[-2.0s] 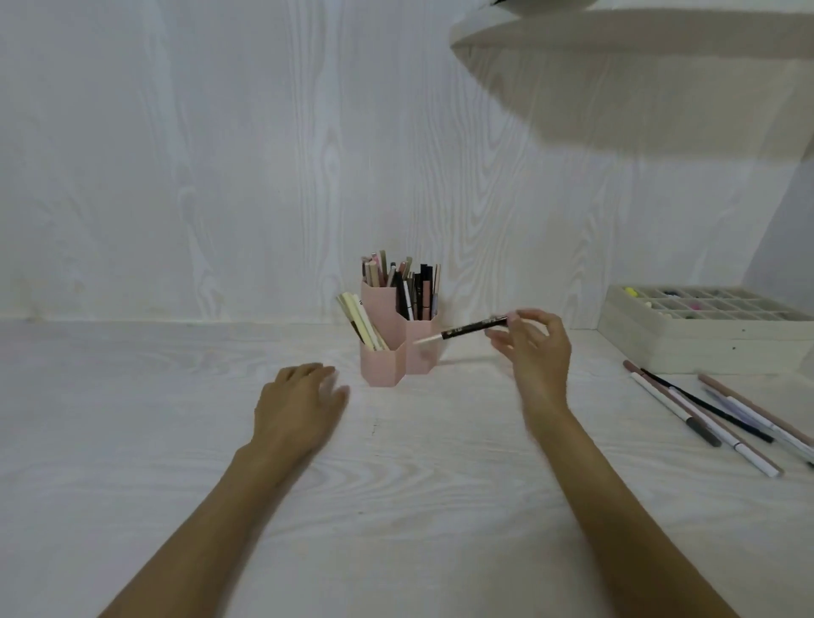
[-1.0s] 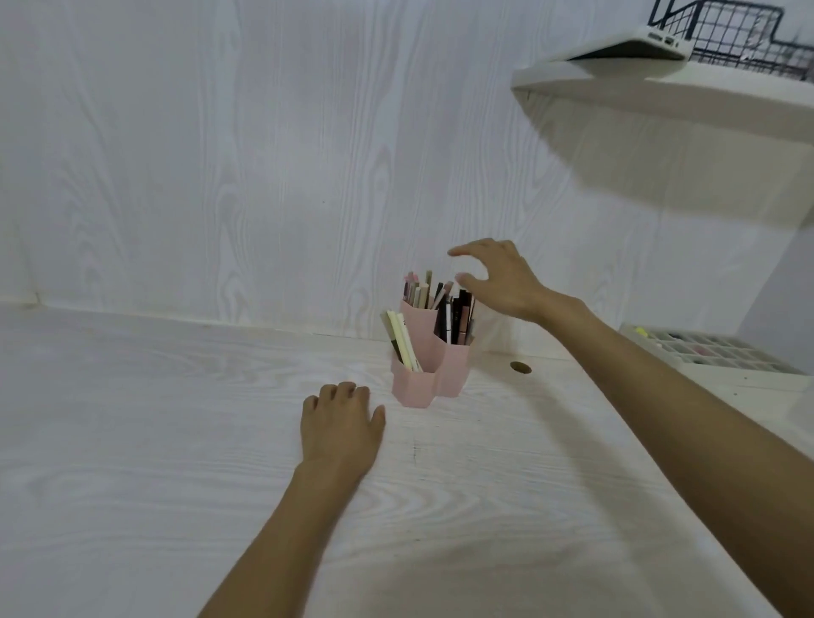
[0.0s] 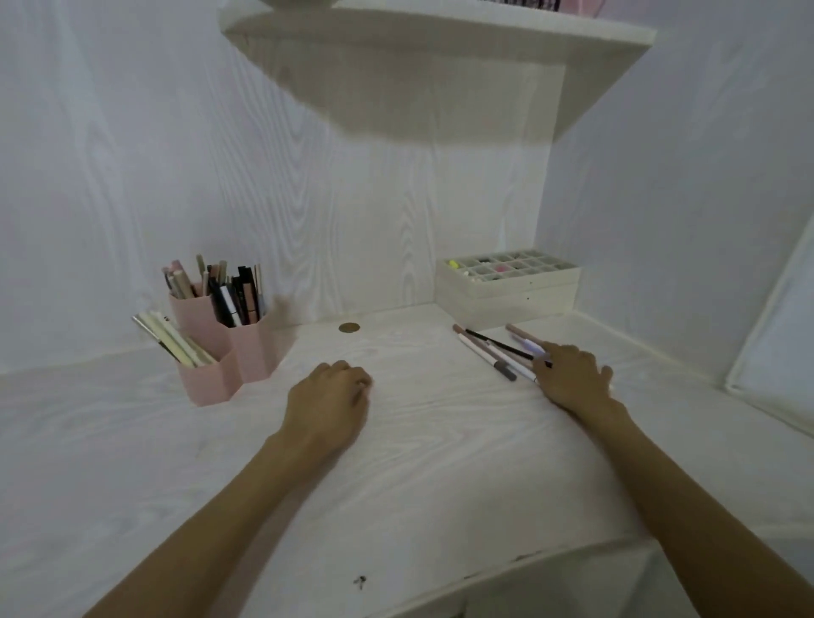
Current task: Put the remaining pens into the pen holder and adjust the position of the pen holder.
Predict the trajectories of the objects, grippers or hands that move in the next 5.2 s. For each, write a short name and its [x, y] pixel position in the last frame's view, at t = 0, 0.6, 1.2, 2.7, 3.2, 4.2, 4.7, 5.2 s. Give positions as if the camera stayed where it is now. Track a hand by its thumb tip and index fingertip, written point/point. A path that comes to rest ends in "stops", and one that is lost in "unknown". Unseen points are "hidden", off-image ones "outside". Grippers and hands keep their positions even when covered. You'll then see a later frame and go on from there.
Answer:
lavender pen: [529, 345] [490, 353] [405, 341] [178, 214] hidden hidden hidden hidden
white pen with gray cap: [487, 357] [472, 369] [406, 376] [280, 406] [282, 411] [173, 292] [248, 297] [242, 302]
dusty rose pen: [481, 345] [451, 350] [390, 357] [318, 375] [318, 375] [318, 379] [323, 377] [333, 364]
white pen with dark band: [511, 363] [510, 377] [417, 365] hidden [375, 394] stops
slim black pen: [506, 348] [475, 348] [391, 347] stops
pale pink pen: [534, 340] [499, 348] [416, 343] hidden hidden [407, 345] stops
left hand: [363, 376]/[373, 369] [470, 365]/[481, 358] [410, 373]/[423, 372] [265, 403]/[296, 394] [279, 413]/[296, 397] [156, 279]/[105, 250] [248, 310]/[247, 282] [244, 387]/[242, 389]
right hand: [541, 353]/[545, 345] [503, 359]/[503, 355] [421, 342]/[420, 345] [191, 209]/[197, 160] [193, 254]/[204, 262] [303, 370]/[309, 371] [305, 368]/[311, 369] [313, 333]/[313, 333]

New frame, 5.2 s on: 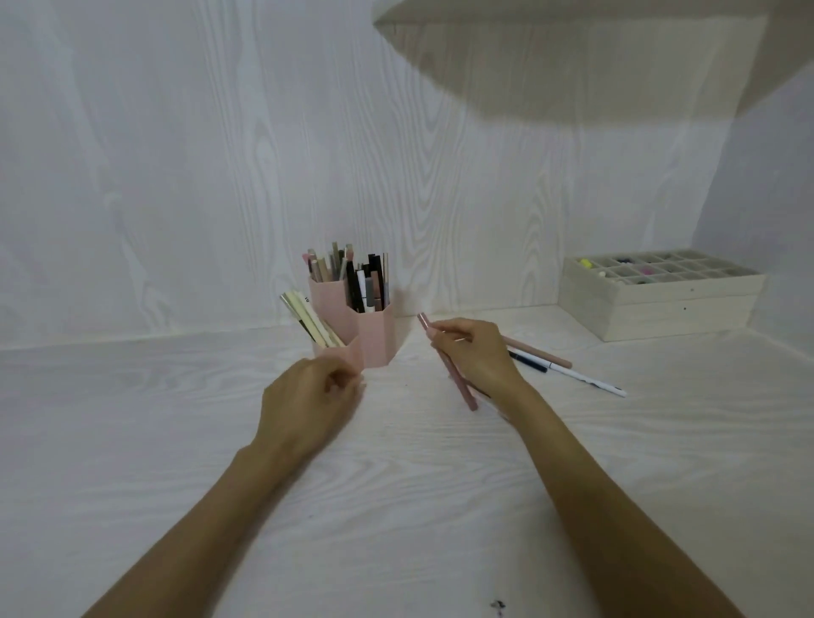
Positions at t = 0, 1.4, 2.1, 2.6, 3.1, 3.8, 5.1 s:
dusty rose pen: [449, 362] [368, 292] [368, 292] [368, 292] [368, 292] hidden hidden
white pen with dark band: [494, 400] [494, 400] [393, 399] [299, 290] [339, 311] [324, 315] [324, 315]
thin rose-brown pencil: [484, 385] [484, 385] [427, 363] [434, 368] [448, 360] [445, 282] hidden
left hand: [359, 374]/[356, 376] [347, 377]/[356, 373] [375, 394]/[381, 391] [294, 269]/[291, 258] [344, 309]/[327, 285] [333, 352]/[293, 309] [337, 355]/[308, 338]
right hand: [429, 327]/[426, 327] [418, 326]/[421, 324] [431, 359]/[429, 362] [428, 358]/[426, 363] [436, 355]/[449, 358] [468, 270]/[470, 268] [485, 318]/[491, 296]

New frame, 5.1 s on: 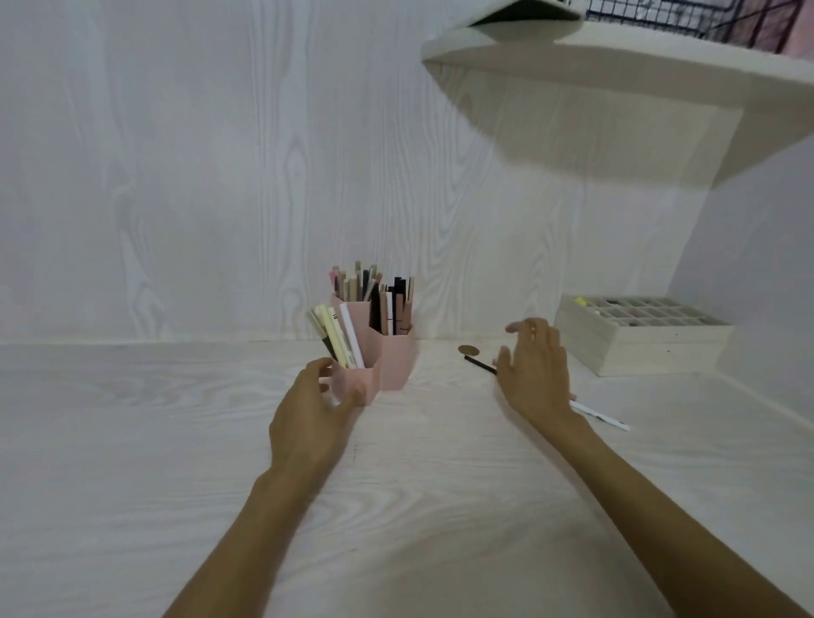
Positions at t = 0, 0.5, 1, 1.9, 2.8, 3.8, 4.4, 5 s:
slim black pen: [486, 367] [486, 367] [432, 419] [408, 463] [348, 222] hidden hidden hidden
slim white pen with print: [584, 409] [523, 391] [518, 408] [460, 413] [427, 402] [435, 371] [383, 228] [359, 285]
pale pink pen: hidden [500, 375] [456, 386] stops
left hand: [366, 377]/[330, 357] [422, 379]/[427, 371] [452, 396]/[459, 390] [421, 437]/[393, 439] [350, 209]/[334, 147] [312, 399]/[302, 379] [310, 395]/[309, 379] [307, 395]/[308, 379]
right hand: [506, 349]/[509, 328] [530, 394]/[524, 387] [508, 409]/[519, 408] [449, 412]/[455, 414] [418, 395]/[417, 395] [435, 377]/[423, 335] [385, 204]/[416, 173] [392, 230]/[370, 243]

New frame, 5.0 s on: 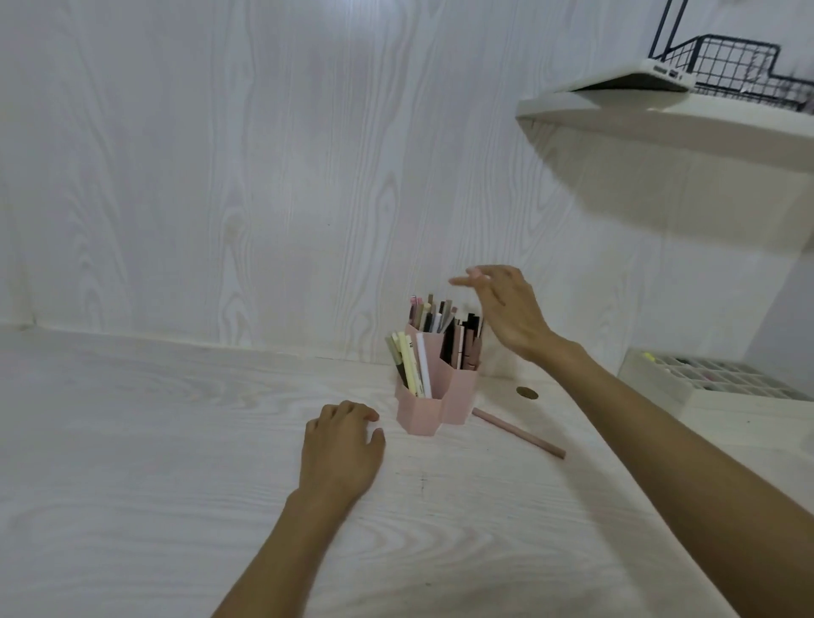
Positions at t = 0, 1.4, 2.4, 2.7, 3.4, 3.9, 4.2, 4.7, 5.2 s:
pink pen holder: [436, 385] [436, 385] [436, 385] [436, 385] [450, 395] [569, 429] [591, 406] [609, 385] [620, 387]
pale pink pen: [519, 433] [501, 390] hidden hidden hidden hidden hidden hidden hidden
left hand: [377, 418]/[377, 402] [488, 411]/[484, 392] [447, 269]/[435, 258] [442, 335]/[395, 307] [453, 422]/[419, 385] [549, 452]/[550, 412] [581, 423]/[548, 388] [602, 398]/[577, 386] [618, 400]/[579, 384]
right hand: [478, 270]/[452, 279] [518, 372]/[505, 386] [493, 436]/[488, 420] [495, 435]/[487, 420] [495, 435]/[515, 384] [585, 453]/[612, 398] [611, 421]/[650, 391] [639, 405]/[645, 372] [638, 412]/[664, 371]

